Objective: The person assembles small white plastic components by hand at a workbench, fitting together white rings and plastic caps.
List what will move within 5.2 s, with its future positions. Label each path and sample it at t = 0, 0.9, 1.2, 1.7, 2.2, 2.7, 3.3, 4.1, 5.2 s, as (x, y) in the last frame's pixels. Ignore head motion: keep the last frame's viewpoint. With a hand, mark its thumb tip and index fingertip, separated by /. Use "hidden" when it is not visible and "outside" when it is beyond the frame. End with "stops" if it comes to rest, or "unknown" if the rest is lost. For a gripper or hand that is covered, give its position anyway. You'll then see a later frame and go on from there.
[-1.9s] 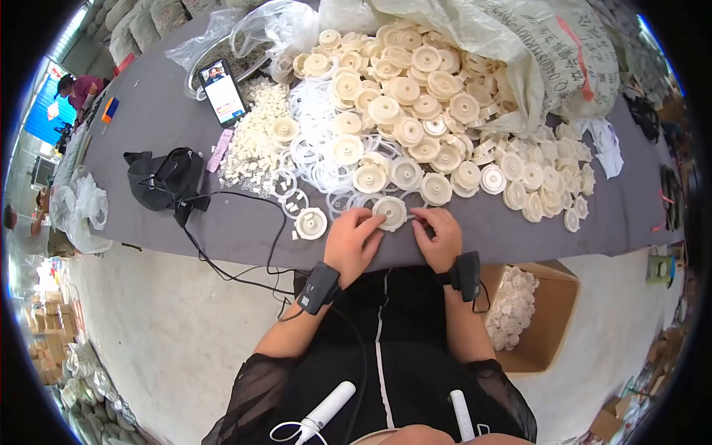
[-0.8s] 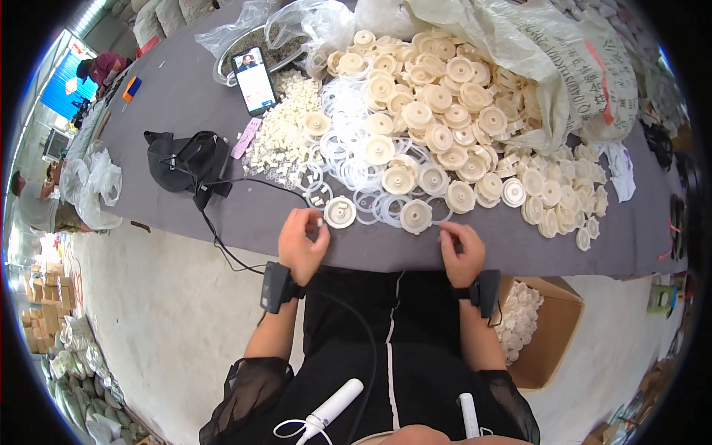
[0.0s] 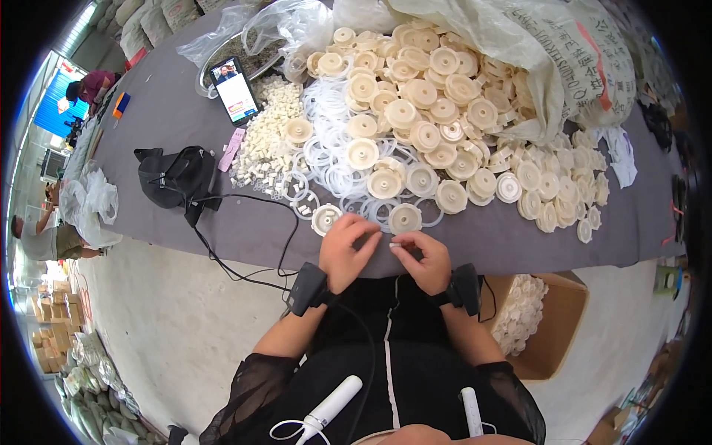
small white plastic plug: (395, 245) (413, 230) (399, 233) hidden hidden hidden hidden hidden (435, 235)
left hand: (377, 237)/(375, 226) (381, 213)/(382, 205) (376, 217)/(375, 208) (437, 204)/(436, 198) (442, 203)/(437, 200) (443, 198)/(440, 194) (434, 210)/(437, 199) (434, 226)/(442, 210) (339, 236)/(333, 217)
right hand: (394, 253)/(394, 241) (417, 236)/(417, 226) (404, 239)/(403, 229) (465, 198)/(462, 190) (461, 204)/(458, 196) (467, 202)/(463, 196) (468, 202)/(466, 193) (452, 218)/(452, 205) (440, 238)/(438, 229)

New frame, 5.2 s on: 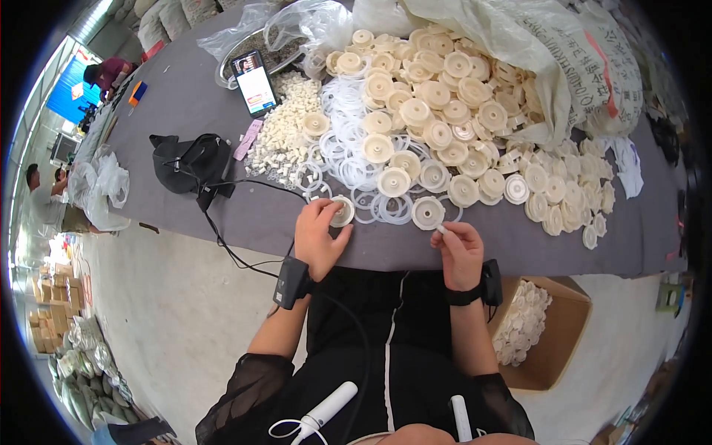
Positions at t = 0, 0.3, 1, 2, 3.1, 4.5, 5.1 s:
cream round plastic cap: hidden hidden (418, 126) (423, 209) (427, 218) (417, 241) (419, 241)
small white plastic plug: (442, 229) (435, 229) (427, 226) hidden hidden hidden hidden
left hand: (348, 228)/(342, 209) (390, 210)/(389, 189) (410, 145)/(426, 117) (420, 215)/(419, 197) (426, 239)/(427, 211) (403, 253)/(410, 232) (408, 259)/(412, 235)
right hand: (447, 233)/(445, 224) (438, 233)/(438, 224) (430, 231)/(430, 222) (438, 218)/(436, 206) (438, 221)/(441, 210) (418, 253)/(418, 231) (417, 248)/(420, 231)

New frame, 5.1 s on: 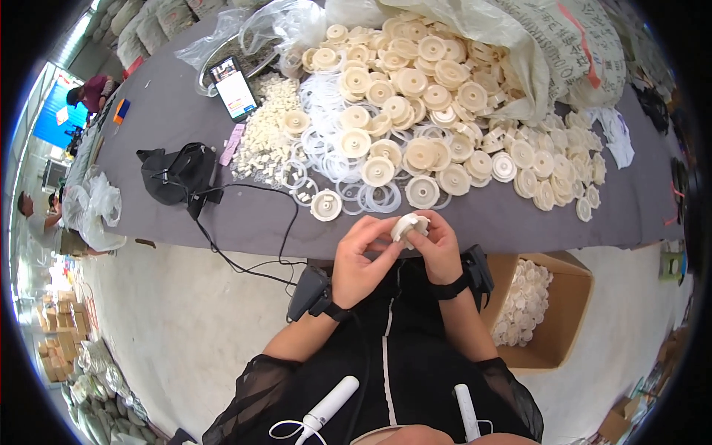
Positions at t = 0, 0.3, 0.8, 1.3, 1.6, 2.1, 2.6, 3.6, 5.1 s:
cream round plastic cap: (409, 227) (427, 224) (414, 229) (406, 235) (386, 225) (413, 204) (422, 204) (403, 247) (389, 274)
left hand: (399, 245)/(401, 220) (340, 222)/(339, 212) (300, 203)/(299, 199) (355, 205)/(356, 202) (355, 211)/(354, 207) (363, 201)/(364, 197) (373, 198)/(371, 194) (388, 243)/(390, 241) (377, 263)/(380, 256)
right hand: (407, 234)/(410, 217) (425, 225)/(423, 210) (413, 231)/(414, 217) (404, 237)/(405, 224) (388, 227)/(386, 215) (411, 204)/(412, 192) (419, 206)/(421, 191) (406, 250)/(409, 239) (392, 272)/(390, 259)

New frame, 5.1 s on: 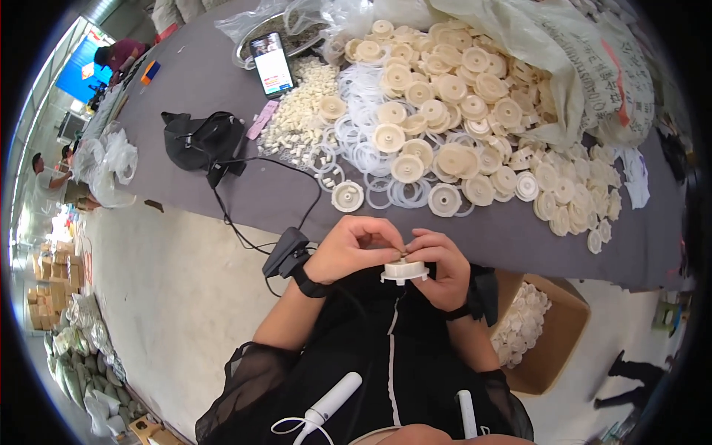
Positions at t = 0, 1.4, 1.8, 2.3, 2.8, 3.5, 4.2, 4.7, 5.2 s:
cream round plastic cap: (405, 271) (414, 272) (422, 260) (488, 206) (487, 220) (497, 219) stops
left hand: (395, 258)/(400, 252) (401, 284)/(409, 261) (405, 276)/(413, 249) (382, 222)/(382, 195) (372, 215)/(372, 193) (469, 218)/(464, 207) (453, 218)/(458, 203) (350, 190)/(350, 184) (342, 172)/(338, 170)
right hand: (408, 270)/(409, 256) (420, 272)/(423, 261) (416, 264)/(427, 248) (485, 211)/(494, 201) (481, 226)/(500, 196) (509, 245)/(524, 212) (457, 226)/(462, 214) (466, 230)/(470, 223) (498, 218)/(497, 225)

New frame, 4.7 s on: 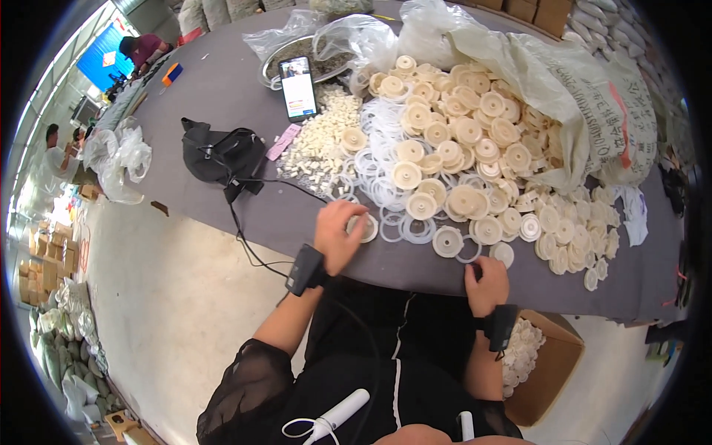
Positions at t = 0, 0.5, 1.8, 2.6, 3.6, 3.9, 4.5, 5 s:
small white plastic plug: hidden hidden hidden (442, 254) (437, 260) (435, 262) (434, 258) (447, 287)
left hand: (366, 221)/(367, 215) (357, 202)/(354, 199) (426, 261)/(432, 249) (427, 256)/(432, 247) (425, 255)/(431, 250) (424, 258)/(430, 254) (427, 260)/(434, 254) (327, 209)/(339, 205)
right hand: (470, 266)/(475, 260) (502, 256)/(500, 262) (439, 250)/(436, 246) (449, 255)/(447, 246) (440, 263)/(441, 253) (439, 266)/(440, 254) (438, 266)/(440, 252) (451, 291)/(449, 280)

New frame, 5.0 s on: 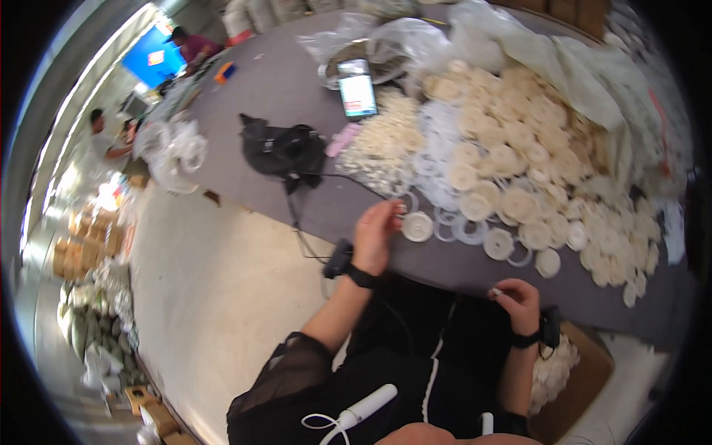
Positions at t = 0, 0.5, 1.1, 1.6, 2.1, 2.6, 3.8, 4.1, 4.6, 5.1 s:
cream round plastic cap: (498, 244) (498, 244) (498, 244) (495, 252) (493, 256) (492, 262) (483, 273) (478, 269) (482, 272) (495, 271)
small white plastic plug: (495, 293) (520, 268) (515, 261) (497, 265) (490, 264) hidden hidden hidden hidden hidden
left hand: (388, 207)/(399, 204) (421, 240)/(419, 217) (482, 243)/(492, 224) (489, 260)/(499, 233) (488, 258)/(489, 245) (484, 267)/(487, 253) (480, 276)/(481, 260) (473, 270)/(475, 254) (477, 276)/(479, 258) (461, 260)/(466, 242)
right hand: (499, 297)/(497, 286) (519, 274)/(521, 262) (511, 270)/(511, 258) (495, 272)/(501, 260) (492, 272)/(495, 260) (496, 270)/(513, 253) (482, 278)/(485, 262) (480, 277)/(481, 260) (480, 278)/(484, 262) (495, 270)/(498, 259)

